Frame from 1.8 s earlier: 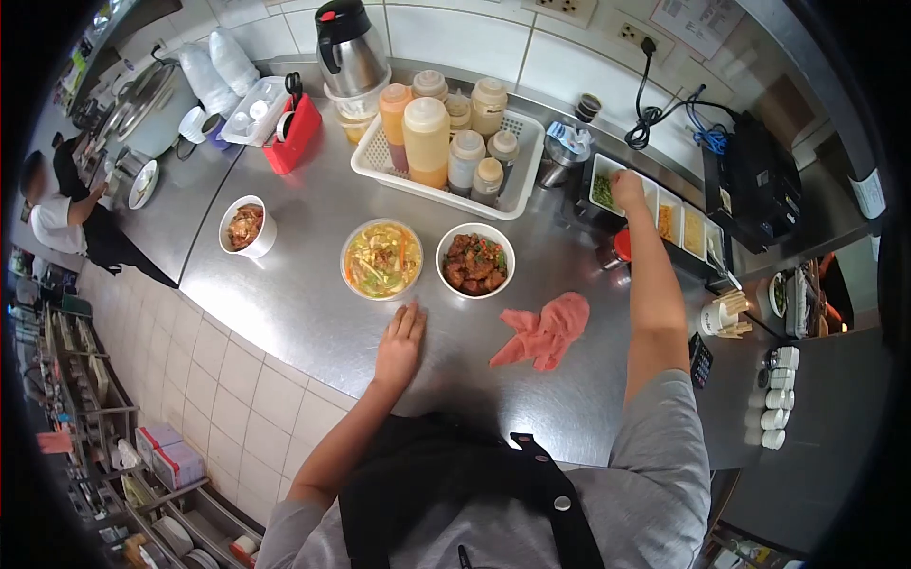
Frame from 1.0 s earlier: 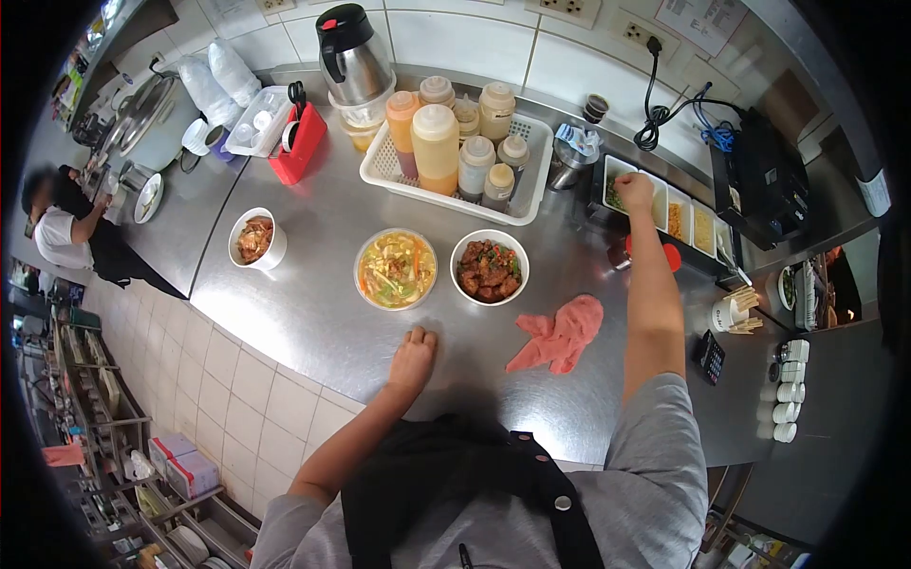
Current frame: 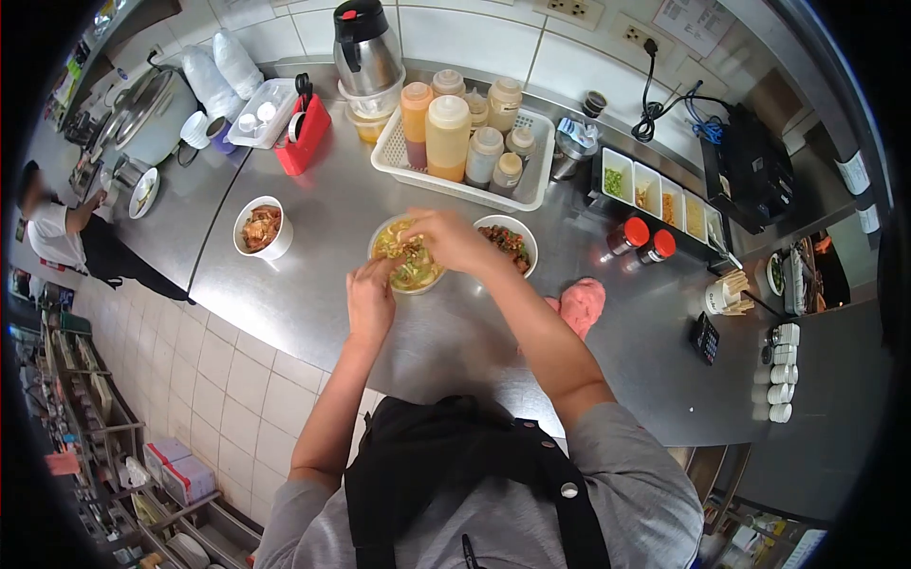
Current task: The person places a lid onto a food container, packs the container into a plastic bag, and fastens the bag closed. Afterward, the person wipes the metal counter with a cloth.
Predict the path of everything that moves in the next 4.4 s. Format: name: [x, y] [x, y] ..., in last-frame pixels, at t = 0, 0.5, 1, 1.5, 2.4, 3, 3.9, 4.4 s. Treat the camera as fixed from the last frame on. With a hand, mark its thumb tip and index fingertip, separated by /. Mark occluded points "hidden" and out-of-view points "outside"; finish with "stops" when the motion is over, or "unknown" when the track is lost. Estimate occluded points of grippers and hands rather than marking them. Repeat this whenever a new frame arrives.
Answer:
pink cloth: [579, 306] [547, 336] [526, 349] stops
left hand: [391, 272]/[397, 264] [488, 353]/[502, 339] [484, 374]/[494, 357] [447, 363]/[454, 356] [468, 356]/[479, 350] [467, 367]/[480, 362] unknown
right hand: [424, 240]/[414, 231] [554, 325]/[549, 321] [855, 167]/[851, 119] unknown

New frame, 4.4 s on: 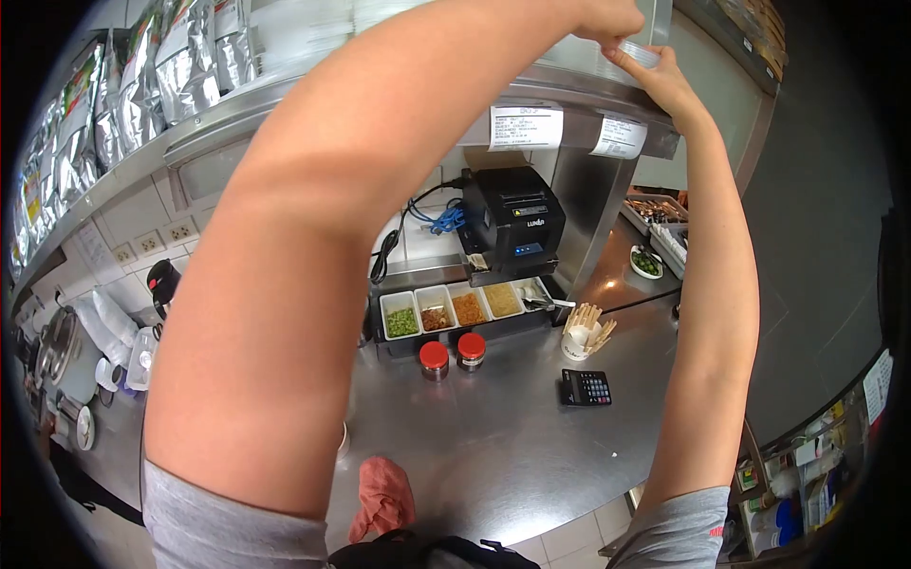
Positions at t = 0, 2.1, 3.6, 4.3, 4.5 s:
clear round plastic lid: [636, 54] outside [249, 455] stops
left hand: [606, 48]/[602, 34] [515, 37]/outside [233, 450]/[225, 432] stops
right hand: [605, 47]/[650, 47] [664, 45]/[658, 32] [258, 435]/[254, 419] [250, 441]/[239, 421] [249, 440]/[241, 420]

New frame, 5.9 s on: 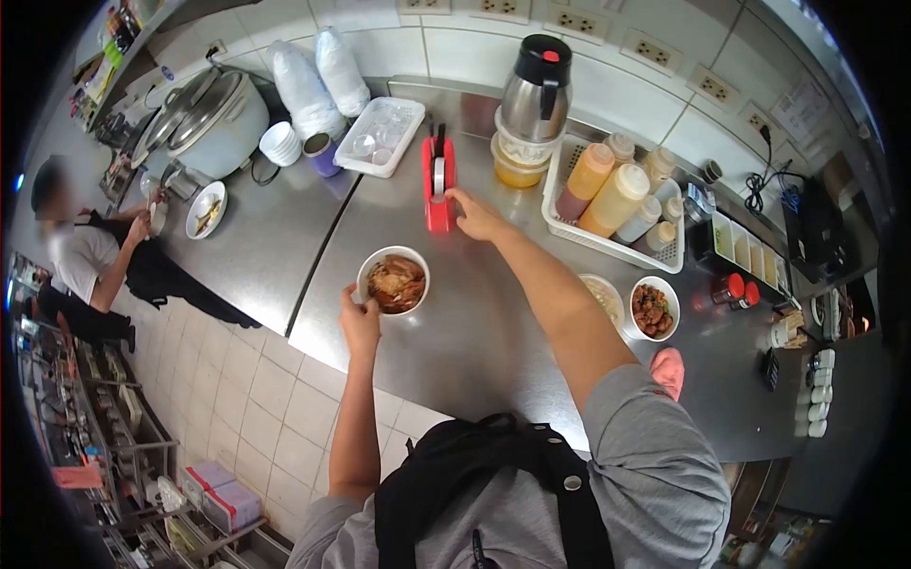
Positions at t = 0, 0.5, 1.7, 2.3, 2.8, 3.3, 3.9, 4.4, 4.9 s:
round clear container of soup: [604, 300] [604, 300] [604, 300] [577, 310] [582, 313] [586, 324] [586, 337] [575, 359] [546, 369]
clear round plastic lid: [604, 299] [604, 299] [604, 299] [577, 309] [582, 311] [586, 322] [582, 336] [572, 357] [543, 367]
red tape dispenser: [438, 185] [468, 249] [476, 249] stops
left hand: [370, 297]/[355, 282] [441, 307]/[448, 326] [572, 253]/[551, 228] [560, 286]/[525, 241] [564, 267]/[550, 278] [574, 295]/[578, 296] [556, 312]/[569, 305] [539, 339]/[555, 328] [512, 360]/[517, 348]
right hand: [463, 214]/[450, 191] [487, 258]/[484, 263] [638, 375]/[638, 390] [603, 336]/[605, 352] [603, 336]/[606, 351] [608, 337]/[610, 351] [636, 335]/[633, 315] [603, 360]/[595, 344] [628, 363]/[634, 347]

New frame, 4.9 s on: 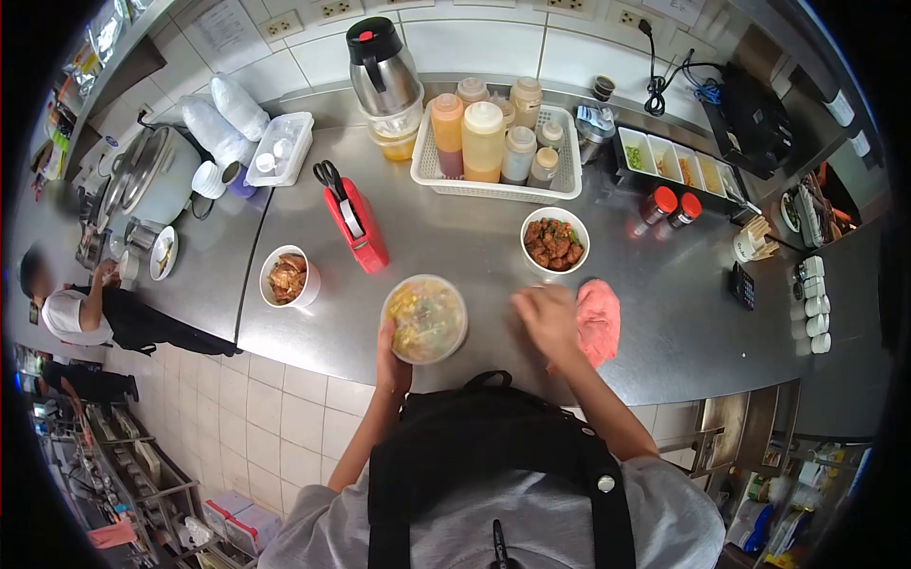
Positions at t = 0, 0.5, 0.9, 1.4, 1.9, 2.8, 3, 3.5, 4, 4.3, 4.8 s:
round clear container of soup: [424, 320] [371, 344] [395, 322] [457, 297] [451, 297] [451, 297] [451, 297] [458, 291] [457, 292] [463, 298] [464, 306]
clear round plastic lid: [424, 319] [371, 344] [395, 322] [456, 295] [455, 292] [455, 292] [455, 292] [458, 289] [457, 290] [463, 298] [464, 307]
pink cloth: [596, 321] [487, 268] [509, 347] [566, 346] stops
left hand: [390, 317]/[404, 307] [334, 350]/[349, 332] [356, 323]/[371, 309] [426, 299]/[413, 295] [361, 288]/[373, 290] [368, 253]/[355, 252] [407, 225]/[389, 212] [436, 264]/[423, 243] [416, 239]/[424, 248] [423, 271]/[441, 279] [422, 294]/[431, 291]
right hand: [524, 302]/[532, 284] [471, 276]/[483, 248] [510, 360]/[500, 342] [472, 270]/[487, 252] [358, 232]/[367, 232] [476, 380]/[476, 380] [504, 349]/[507, 358] [481, 316]/[501, 326] [496, 313]/[493, 317] [494, 296]/[481, 297] [503, 285]/[494, 287]

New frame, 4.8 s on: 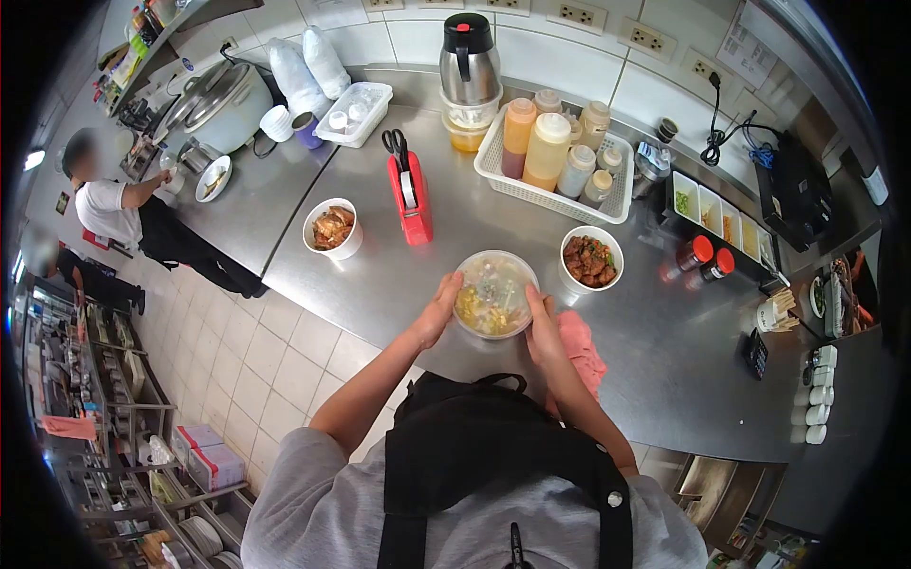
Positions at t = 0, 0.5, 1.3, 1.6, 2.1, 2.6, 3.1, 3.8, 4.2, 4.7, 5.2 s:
clear plastic bag: hidden hidden hidden hidden [278, 45] [265, 54] [307, 153] [489, 306] [471, 319] [462, 331] [458, 355]
left hand: [459, 270]/[467, 273] [444, 277]/[440, 266] [263, 75]/[257, 58] [276, 48]/[273, 31] [270, 33]/[272, 34] [220, 29]/[228, 28] [270, 72]/[277, 65] [461, 261]/[472, 257] [434, 274]/[446, 264] [413, 304]/[420, 299] [427, 341]/[424, 341]
right hand: [536, 283]/[525, 285] [530, 279]/[527, 272] [375, 262]/[380, 244] [399, 276]/[407, 263] [405, 277]/[412, 268] [360, 221]/[362, 207] [353, 142]/[360, 123] [519, 331]/[530, 303] [522, 342]/[514, 328] [518, 357]/[512, 338] [527, 280]/[531, 289]

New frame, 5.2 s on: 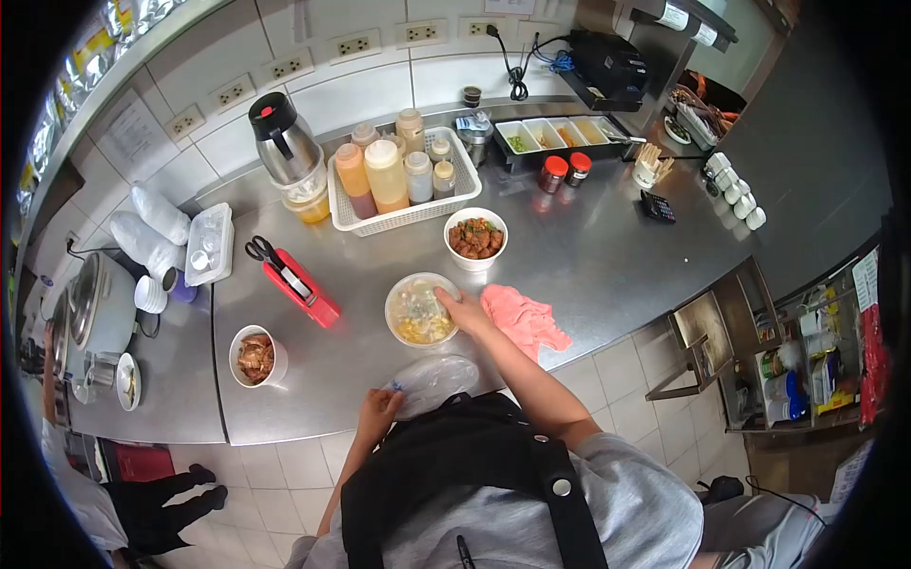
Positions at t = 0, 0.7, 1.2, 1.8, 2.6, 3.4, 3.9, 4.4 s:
round clear container of soup: [423, 310] [425, 311] [422, 326] [409, 343] [414, 347] [399, 353] stops
clear round plastic lid: [423, 309] [425, 309] [422, 324] [410, 342] [413, 346] [399, 347] [394, 355] hidden
clear plastic bag: [431, 384] [426, 381] [426, 382] [408, 359] [416, 354] [402, 339] [388, 338] [400, 348]
left hand: [398, 392]/[396, 394] [399, 402]/[391, 384] [413, 368]/[407, 346] [392, 370]/[369, 353] [376, 358]/[372, 354] [352, 335]/[349, 325] [363, 319]/[333, 297] [423, 328]/[410, 304]
right hand: [438, 286]/[445, 293] [452, 287]/[443, 287] [458, 297]/[444, 300] [448, 318]/[450, 320] [445, 323]/[450, 323] [446, 286]/[442, 279] [386, 333]/[380, 304] [387, 325]/[374, 315]

